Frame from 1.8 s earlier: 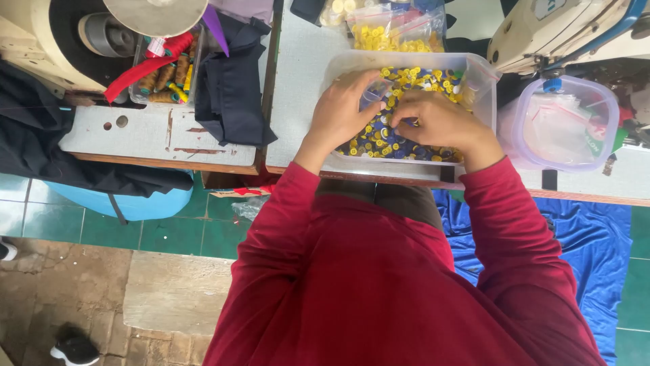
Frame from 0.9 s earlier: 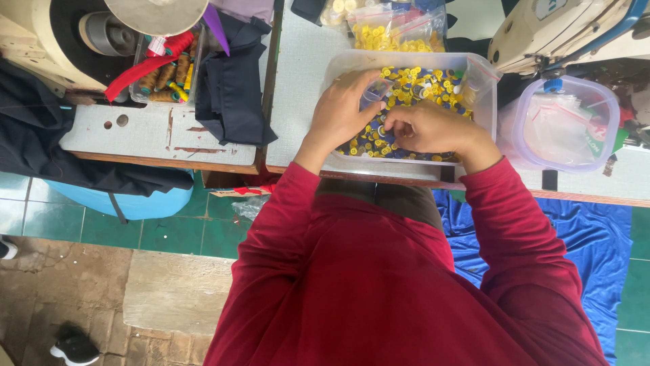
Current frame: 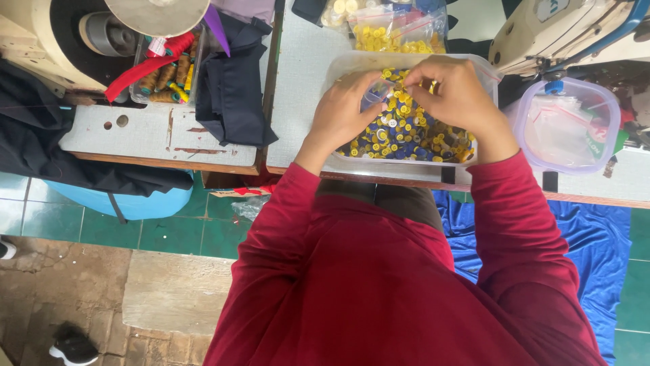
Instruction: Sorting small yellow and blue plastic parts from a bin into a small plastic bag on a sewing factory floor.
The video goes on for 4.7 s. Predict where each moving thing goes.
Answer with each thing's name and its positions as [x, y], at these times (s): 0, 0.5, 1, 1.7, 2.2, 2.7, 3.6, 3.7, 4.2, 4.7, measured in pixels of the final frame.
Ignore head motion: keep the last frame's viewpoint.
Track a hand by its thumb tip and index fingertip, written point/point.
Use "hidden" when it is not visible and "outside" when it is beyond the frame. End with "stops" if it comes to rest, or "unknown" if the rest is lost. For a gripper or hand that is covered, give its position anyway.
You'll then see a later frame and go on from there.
right hand: [408, 84]/[405, 87] [404, 132]/[404, 124] [424, 106]/[415, 104] [425, 123]/[418, 109] [428, 117]/[423, 108] [405, 89]/[414, 86] [406, 118]/[402, 119] [407, 118]/[403, 118] [413, 127]/[401, 121] [416, 124]/[405, 118]

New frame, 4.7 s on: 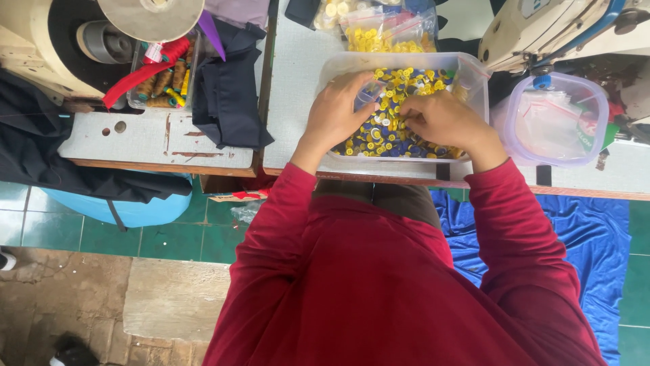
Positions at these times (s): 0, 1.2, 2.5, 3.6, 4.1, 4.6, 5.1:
left hand: [372, 107]/[373, 77] [374, 103]/[371, 75] [375, 104]/[372, 76] [375, 96]/[370, 72] [375, 93]/[367, 68] [373, 95]/[367, 69] [373, 98]/[369, 71]
right hand: [409, 121]/[398, 117] [384, 88]/[385, 82] [399, 130]/[395, 132] [394, 154]/[385, 156] [413, 73]/[403, 72] [404, 90]/[412, 82] [409, 82]/[404, 80]

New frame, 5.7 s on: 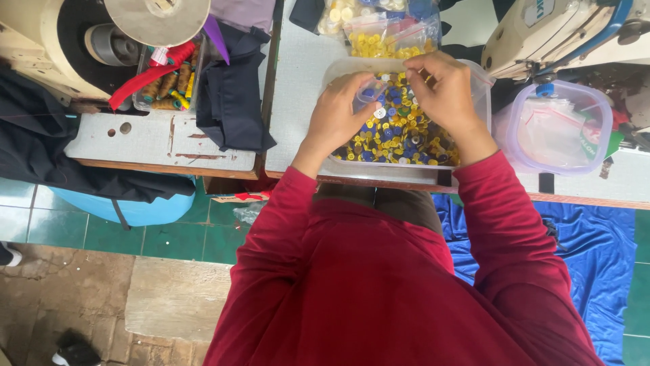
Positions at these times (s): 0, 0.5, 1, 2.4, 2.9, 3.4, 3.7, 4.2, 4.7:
right hand: [410, 69]/[404, 65] [398, 97]/[395, 90] [405, 82]/[405, 78] [402, 100]/[397, 96] [395, 85]/[397, 79] [406, 85]/[405, 83] [404, 82]/[404, 79] [385, 93]/[381, 94] [383, 101]/[376, 97]

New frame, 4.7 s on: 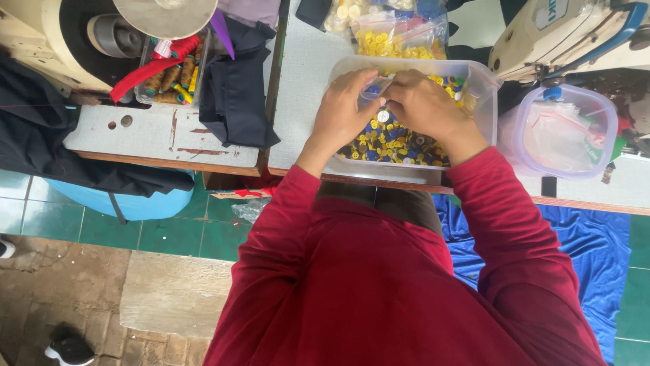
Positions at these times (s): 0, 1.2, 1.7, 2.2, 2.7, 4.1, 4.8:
right hand: [391, 101]/[384, 97] [404, 94]/[400, 93] [401, 90]/[390, 84] [401, 80]/[401, 77] [404, 68]/[400, 68] [403, 117]/[398, 118] [383, 84]/[380, 83]

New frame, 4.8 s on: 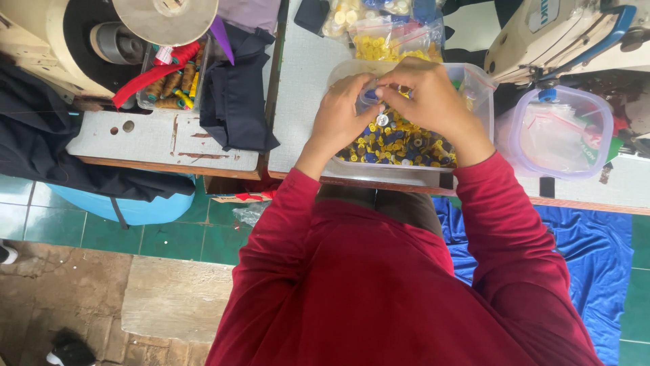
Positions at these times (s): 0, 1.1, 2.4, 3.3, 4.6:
right hand: [381, 86]/[377, 85] [398, 133]/[397, 137] [395, 122]/[393, 126] [402, 138]/[400, 138] [425, 80]/[418, 83]

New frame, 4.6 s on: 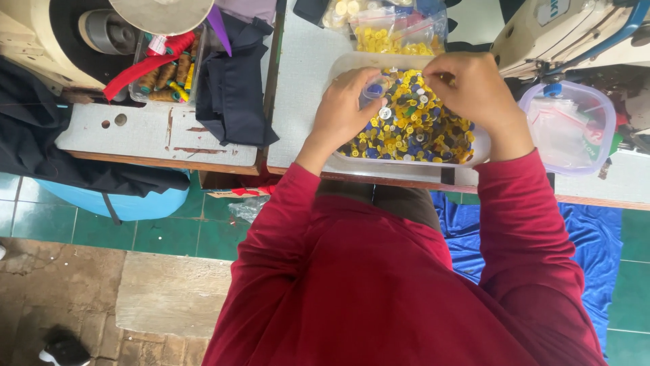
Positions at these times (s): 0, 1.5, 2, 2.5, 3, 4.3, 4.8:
small clear plastic zip bag: [375, 89] [375, 89] [374, 90] [374, 89] [367, 74] [373, 85] [373, 84]
left hand: [383, 100]/[379, 71] [383, 100]/[379, 71] [382, 101]/[381, 73] [383, 101]/[380, 72] [379, 83]/[371, 60] [384, 93]/[378, 69] [384, 94]/[377, 71]
right hand: [430, 74]/[424, 78] [421, 87]/[421, 88] [420, 89]/[413, 87] [414, 89]/[416, 77] [394, 102]/[397, 104] [428, 84]/[423, 87] [411, 97]/[410, 99]

